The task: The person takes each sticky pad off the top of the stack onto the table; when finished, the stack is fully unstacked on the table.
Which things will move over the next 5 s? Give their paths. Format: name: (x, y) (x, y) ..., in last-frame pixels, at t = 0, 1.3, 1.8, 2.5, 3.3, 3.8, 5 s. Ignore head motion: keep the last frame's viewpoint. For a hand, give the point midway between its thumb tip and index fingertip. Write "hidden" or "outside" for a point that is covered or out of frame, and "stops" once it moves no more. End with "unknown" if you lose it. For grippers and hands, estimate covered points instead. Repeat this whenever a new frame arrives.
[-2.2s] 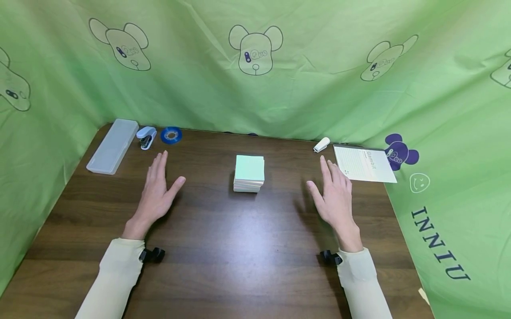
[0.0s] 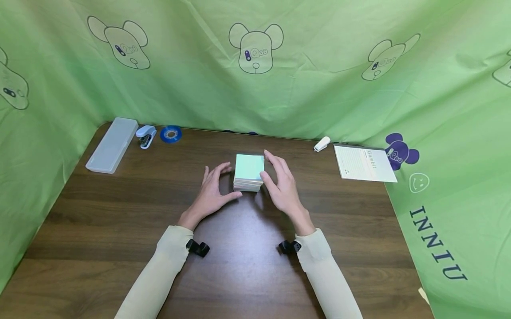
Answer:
green sticky note pad: (249, 167) (249, 167) (253, 168) (254, 168) (259, 169) (261, 169) (280, 157)
right hand: (267, 161) (257, 169) (261, 168) (261, 171) (267, 171) (269, 173) (288, 160)

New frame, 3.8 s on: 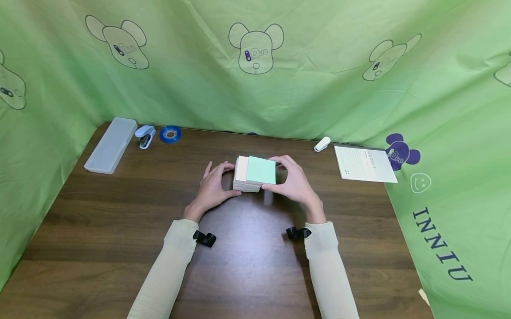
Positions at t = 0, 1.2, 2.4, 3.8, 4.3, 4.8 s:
green sticky note pad: (261, 170) (280, 157) (279, 159) (277, 152) stops
right hand: (269, 174) (288, 160) (289, 159) (286, 153) stops

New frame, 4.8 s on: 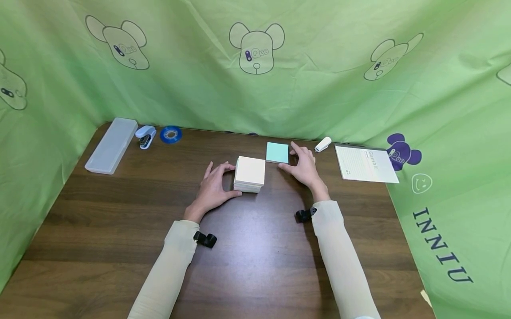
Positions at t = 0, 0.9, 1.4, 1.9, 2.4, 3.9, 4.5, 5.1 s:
cream sticky note pad: (250, 169) (250, 169) (250, 169) (250, 169) (251, 170) (255, 169) (266, 166) (279, 168)
right hand: (290, 153) (280, 156) (271, 163) (263, 172) (263, 172) (265, 173) (276, 170) (290, 171)

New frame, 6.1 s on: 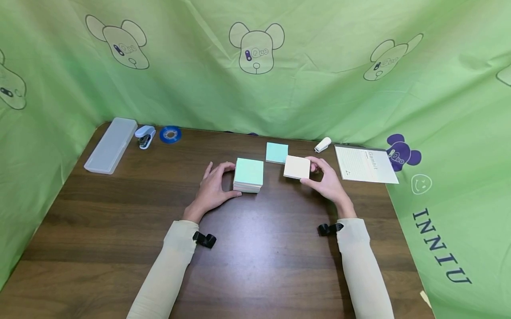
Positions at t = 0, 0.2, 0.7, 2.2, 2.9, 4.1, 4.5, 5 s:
cream sticky note pad: (297, 167) (299, 167) (301, 169) (301, 158) stops
right hand: (308, 171) (310, 170) (311, 172) (310, 161) (309, 161) (305, 160) (296, 160) (279, 164)

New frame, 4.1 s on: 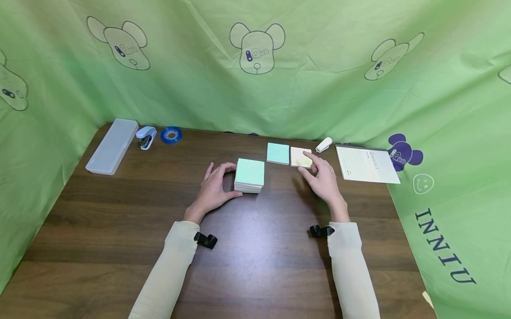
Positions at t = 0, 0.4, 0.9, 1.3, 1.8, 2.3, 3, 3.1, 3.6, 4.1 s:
green sticky note pad: (250, 172) (250, 172) (250, 172) (250, 172) (250, 172) (252, 172) (254, 173) (254, 173) (256, 173) (260, 174)
right hand: (306, 160) (297, 160) (280, 164) (271, 168) (263, 174) (264, 176) (264, 174) (263, 174) (263, 177) (267, 177)

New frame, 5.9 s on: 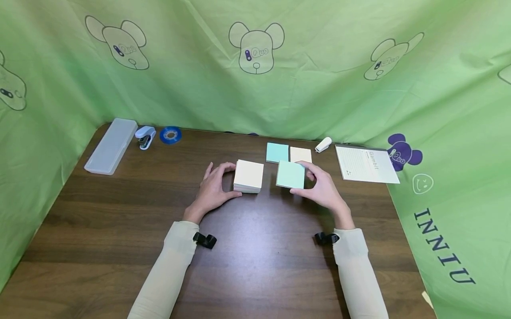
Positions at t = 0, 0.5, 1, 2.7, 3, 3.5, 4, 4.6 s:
green sticky note pad: (291, 175) (300, 175) (312, 174) (324, 177) (325, 173) (326, 168) stops
right hand: (297, 178) (307, 177) (319, 177) (334, 180) (335, 178) (336, 173) (335, 170) (335, 169)

